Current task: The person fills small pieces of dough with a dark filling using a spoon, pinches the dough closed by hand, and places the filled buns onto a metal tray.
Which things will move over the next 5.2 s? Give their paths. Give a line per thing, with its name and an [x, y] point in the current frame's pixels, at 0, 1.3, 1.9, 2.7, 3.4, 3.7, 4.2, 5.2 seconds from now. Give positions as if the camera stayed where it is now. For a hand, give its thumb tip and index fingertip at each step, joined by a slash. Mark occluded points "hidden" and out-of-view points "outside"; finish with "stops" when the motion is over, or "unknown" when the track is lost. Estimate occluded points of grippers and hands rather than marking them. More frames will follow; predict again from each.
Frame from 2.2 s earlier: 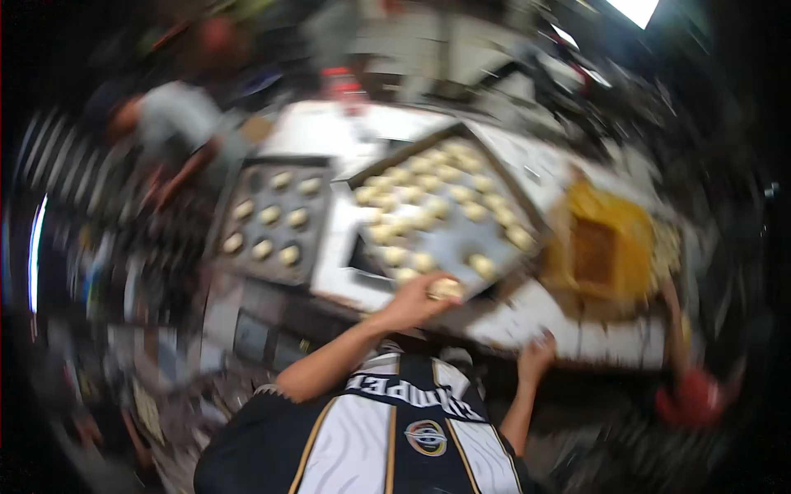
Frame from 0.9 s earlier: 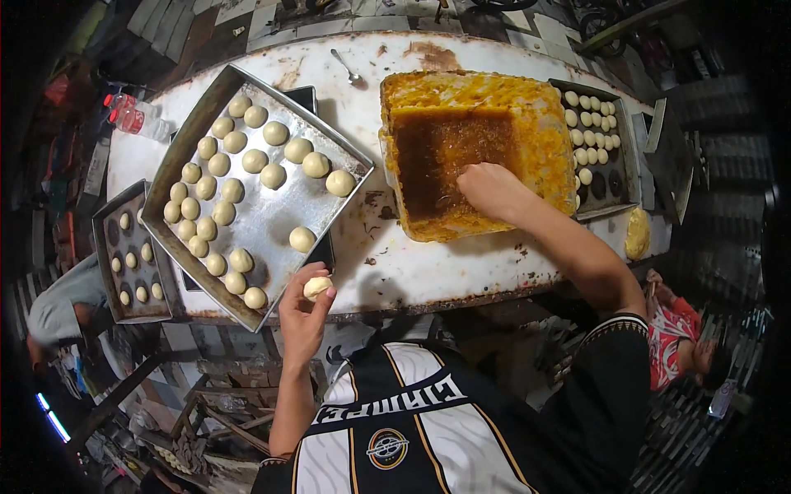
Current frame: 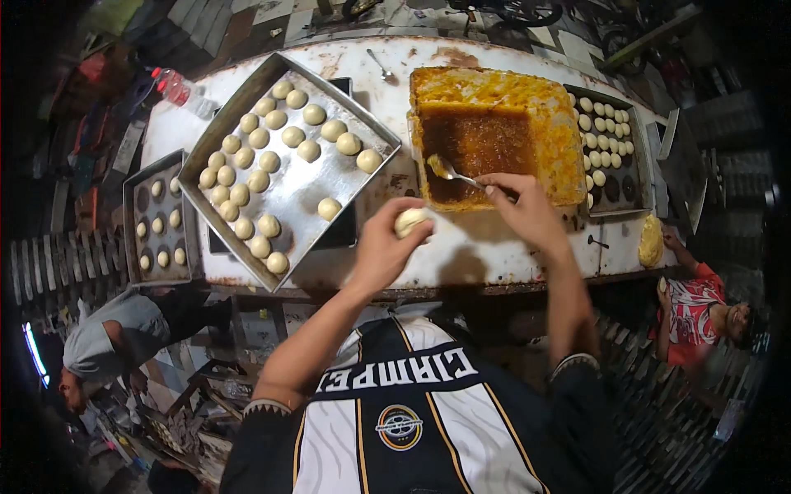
dough ball filled with jam: [412, 222] [365, 219] [328, 233] [232, 307] [272, 293] [333, 253] hidden hidden
metal spoon: [462, 178] [395, 240] [436, 251] [473, 260] stops
left hand: [426, 222]/[419, 208] [319, 185]/[371, 195] [348, 257]/[328, 203] [221, 322]/[211, 295] [271, 307]/[283, 281] [325, 254]/[331, 244] [301, 241]/[312, 233] [240, 283]/[291, 265]
right hand: [488, 186]/[481, 176] [431, 253]/[417, 237] [442, 257]/[465, 229] [241, 326]/[231, 306] [266, 298]/[266, 256] [345, 261]/[334, 235] [331, 233]/[318, 226] [432, 231]/[438, 226]

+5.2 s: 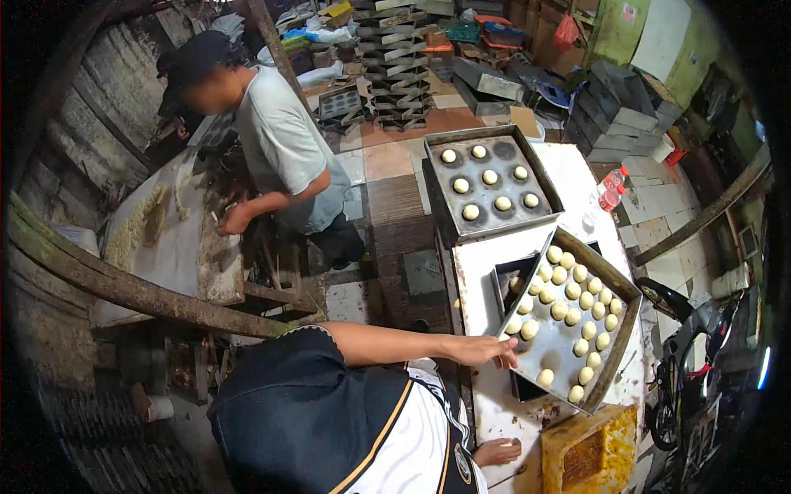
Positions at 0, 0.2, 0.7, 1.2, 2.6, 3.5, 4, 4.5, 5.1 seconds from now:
dough ball filled with jam: hidden hidden hidden [528, 410] [503, 147] stops
metal spoon: [507, 478] [507, 478] [507, 478] [507, 478] hidden [506, 477] [583, 469] [576, 460] [605, 464]
left hand: [515, 337]/[513, 365] [522, 343]/[519, 372] [517, 337]/[521, 367] [456, 242]/[480, 276] [351, 244]/[359, 255] [428, 269]/[424, 271] [378, 331]/[373, 335] [362, 332]/[360, 337] [358, 328]/[354, 332]
right hand: [510, 438]/[513, 440] [502, 446]/[506, 448] [498, 442]/[501, 446] [546, 403]/[542, 402] [507, 173]/[507, 175] [492, 478]/[495, 481] [580, 473]/[579, 472] [576, 462]/[578, 462] [601, 474]/[598, 472]

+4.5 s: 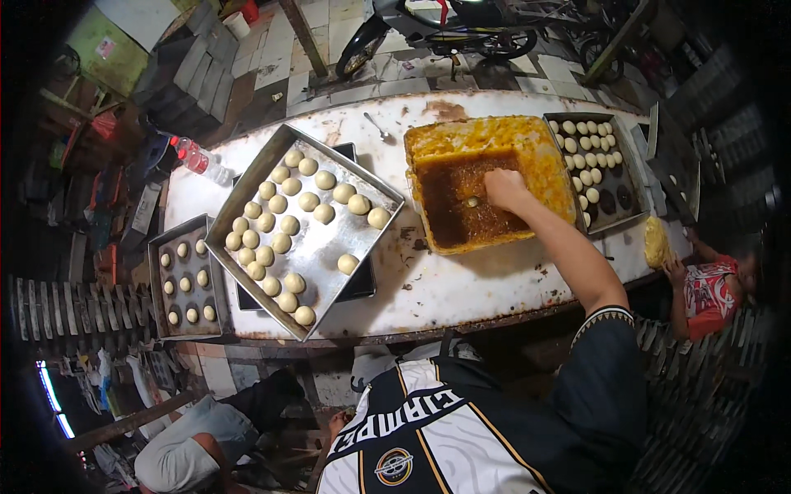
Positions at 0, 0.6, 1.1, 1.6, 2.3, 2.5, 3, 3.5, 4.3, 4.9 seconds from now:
metal spoon: [481, 200] [472, 186] [144, 326] [165, 316] [444, 331] [456, 326] [444, 329] hidden hidden hidden
left hand: [338, 402]/[344, 403] [336, 403]/[341, 406] [311, 386]/[314, 384] [336, 421]/[341, 422] [318, 393]/[325, 395] [349, 406]/[352, 407] [359, 423]/[358, 423] [327, 430]/[321, 427] [296, 432]/[311, 429] [275, 430]/[287, 429]
right hand: [491, 190]/[493, 186] [502, 175]/[501, 175] [196, 286]/[185, 281] [204, 288]/[201, 283] [457, 292]/[464, 280] [480, 303]/[485, 293] [458, 297]/[458, 285] [235, 325]/[229, 301] [246, 293]/[247, 278] [245, 302]/[241, 279]

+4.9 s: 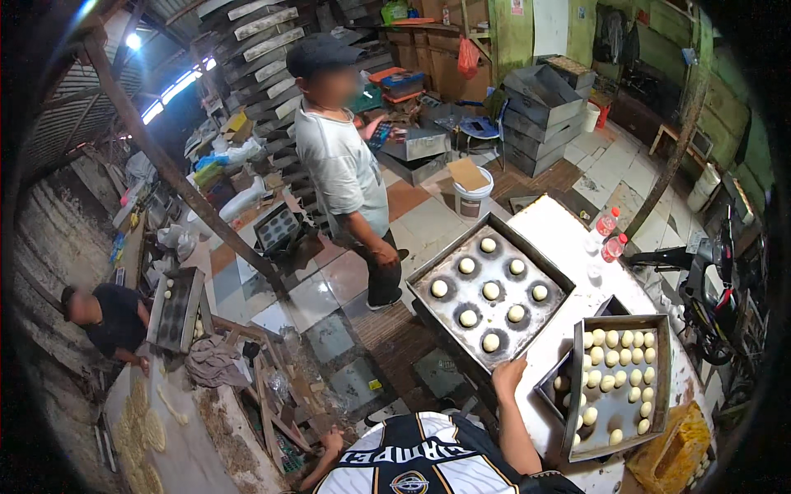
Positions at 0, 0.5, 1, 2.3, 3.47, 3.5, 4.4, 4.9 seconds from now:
dough ball filled with jam: [488, 245] [488, 245] [488, 245] [490, 274] hidden hidden hidden hidden
square metal baking tray with spaced buns: [492, 291] [492, 291] [492, 291] [489, 322] hidden hidden hidden hidden
left hand: [335, 419]/[341, 428] [347, 426]/[352, 435] outside/[488, 485] outside unknown
right hand: [508, 361]/[527, 346] [510, 365]/[527, 348] [488, 327]/[494, 325] [494, 368]/[499, 364] unknown

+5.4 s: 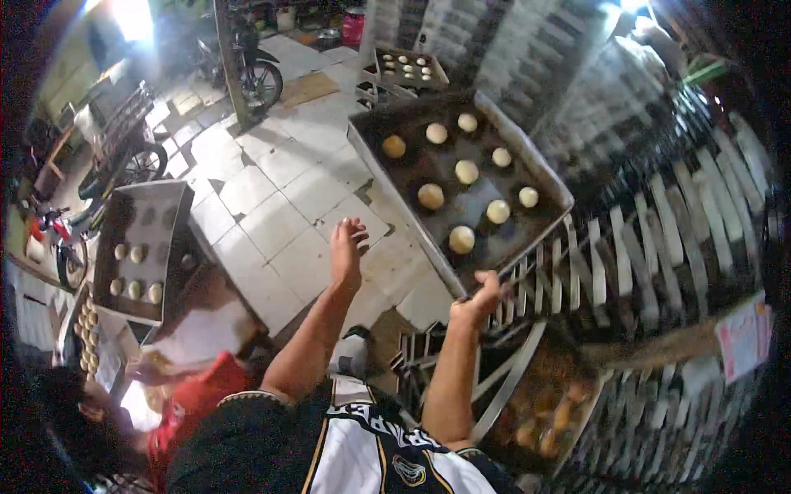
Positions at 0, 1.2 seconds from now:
dough ball filled with jam: [467, 122] [398, 47]
square metal baking tray with spaced buns: [465, 179] [406, 71]
left hand: [339, 219]/[354, 220] [352, 65]/[350, 66]
right hand: [482, 274]/[493, 266] [436, 116]/[445, 119]

